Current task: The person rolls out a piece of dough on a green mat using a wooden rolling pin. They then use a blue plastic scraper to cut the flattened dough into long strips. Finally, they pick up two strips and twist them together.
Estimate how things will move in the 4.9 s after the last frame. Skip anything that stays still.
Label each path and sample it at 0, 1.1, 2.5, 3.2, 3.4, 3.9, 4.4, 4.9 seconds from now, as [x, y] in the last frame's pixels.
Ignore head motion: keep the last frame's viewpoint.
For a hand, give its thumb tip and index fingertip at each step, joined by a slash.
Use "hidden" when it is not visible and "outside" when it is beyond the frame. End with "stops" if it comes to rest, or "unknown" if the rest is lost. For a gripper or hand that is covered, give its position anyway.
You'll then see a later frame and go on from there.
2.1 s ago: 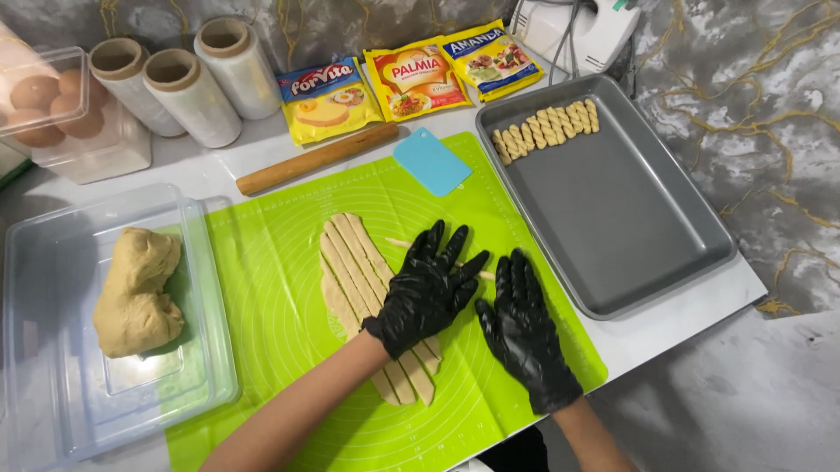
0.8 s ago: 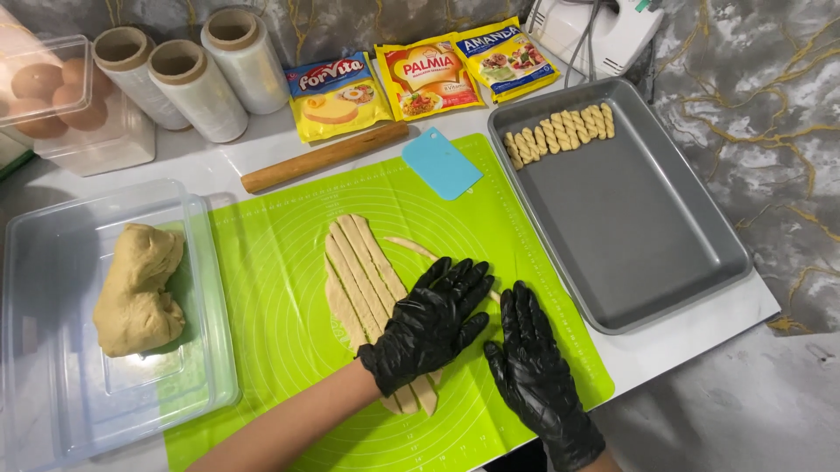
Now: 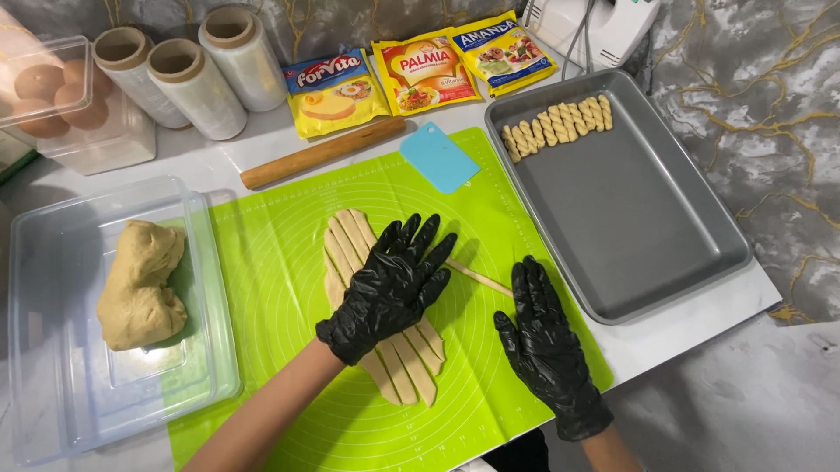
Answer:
left hand: [443, 277]/[456, 239] [398, 210]/[395, 204] [495, 311]/[503, 270] [510, 335]/[504, 275] [513, 324]/[509, 271] [510, 331]/[509, 274] [504, 327]/[502, 272] [493, 337]/[490, 278]
right hand: [500, 320]/[519, 273] [523, 318]/[529, 289] [501, 334]/[526, 288] [497, 339]/[519, 288] [501, 340]/[525, 288] [507, 338]/[534, 292] [491, 330]/[514, 281] [495, 345]/[518, 295]

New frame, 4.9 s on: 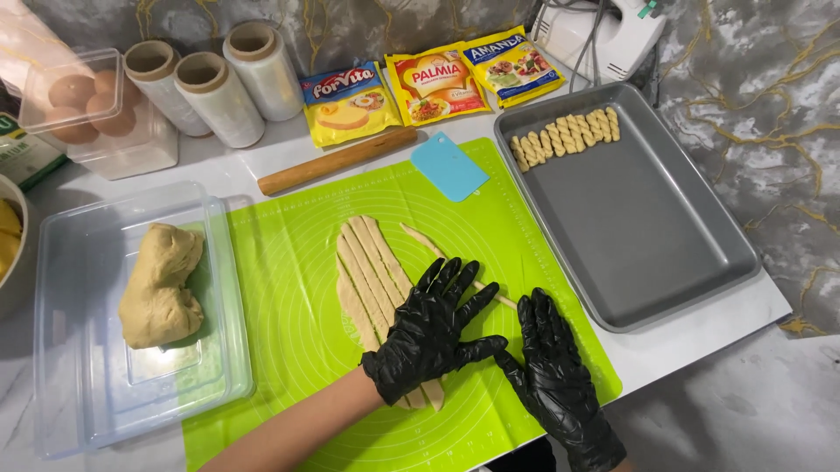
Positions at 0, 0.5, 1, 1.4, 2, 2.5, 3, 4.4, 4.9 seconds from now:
left hand: [501, 340]/[498, 282] [499, 324]/[494, 267] [491, 311]/[485, 257] [482, 310]/[482, 262] [439, 262]/[431, 226] [443, 283]/[444, 243] [452, 281]/[453, 240] [481, 314]/[497, 278] [487, 306]/[495, 270]
right hand: [504, 350]/[526, 299] [502, 330]/[532, 282] [493, 328]/[517, 282] [476, 332]/[500, 281] [476, 323]/[502, 273] [463, 336]/[488, 283] [468, 329]/[492, 278] [480, 342]/[500, 288] [484, 347]/[508, 293]

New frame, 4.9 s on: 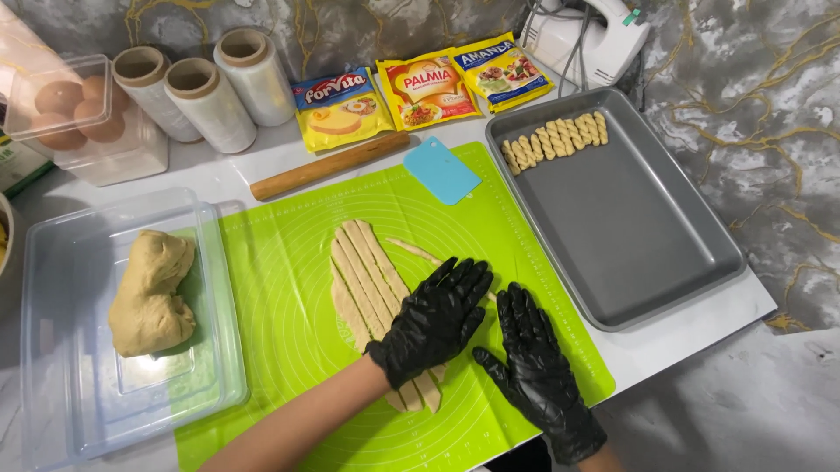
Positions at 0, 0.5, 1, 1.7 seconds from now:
left hand: [483, 308]/[491, 272] [464, 292]/[473, 257] [470, 301]/[482, 269] [487, 316]/[498, 280]
right hand: [481, 349]/[504, 296] [482, 330]/[509, 280] [474, 345]/[500, 294] [482, 341]/[506, 290]

